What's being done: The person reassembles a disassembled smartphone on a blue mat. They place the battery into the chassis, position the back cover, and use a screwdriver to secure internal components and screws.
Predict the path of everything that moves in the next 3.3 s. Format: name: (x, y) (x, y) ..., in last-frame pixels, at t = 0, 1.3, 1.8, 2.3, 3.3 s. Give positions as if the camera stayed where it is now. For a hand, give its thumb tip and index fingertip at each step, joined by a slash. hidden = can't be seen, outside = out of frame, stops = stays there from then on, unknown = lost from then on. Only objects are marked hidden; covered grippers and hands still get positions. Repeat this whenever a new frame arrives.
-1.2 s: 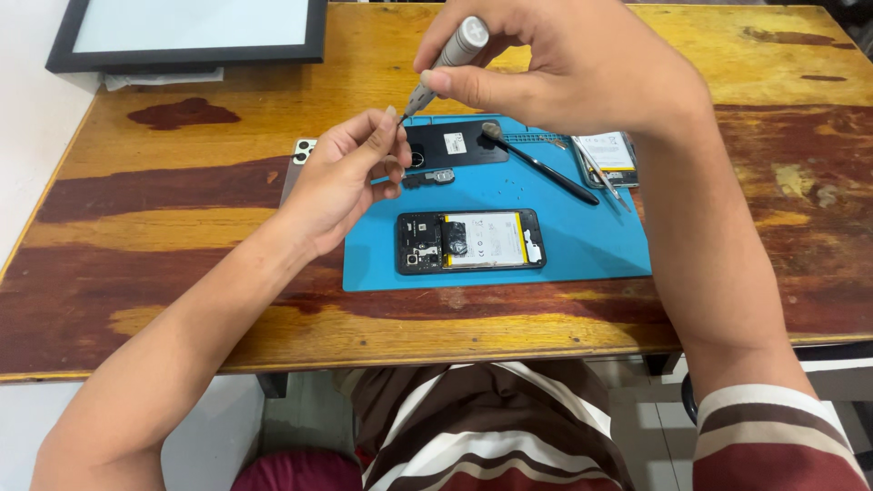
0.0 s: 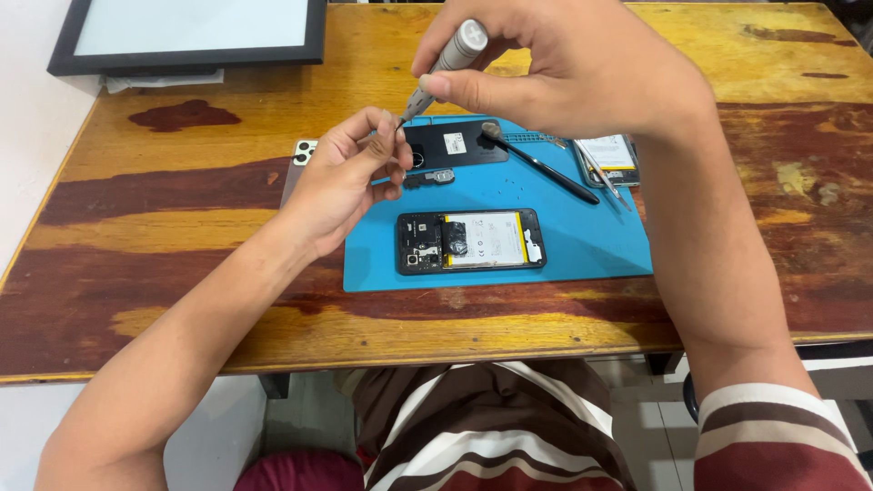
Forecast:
silver precision screwdriver: (442, 70) (412, 171) (388, 228) (390, 234) hidden
left hand: (390, 125)/(392, 145) (396, 248)/(400, 234) (389, 283)/(398, 261) (388, 281)/(388, 252) (384, 261)/(385, 250)
right hand: (434, 85)/(432, 60) (409, 182)/(405, 167) (385, 238)/(384, 227) (392, 242)/(386, 236) (381, 249)/(375, 234)

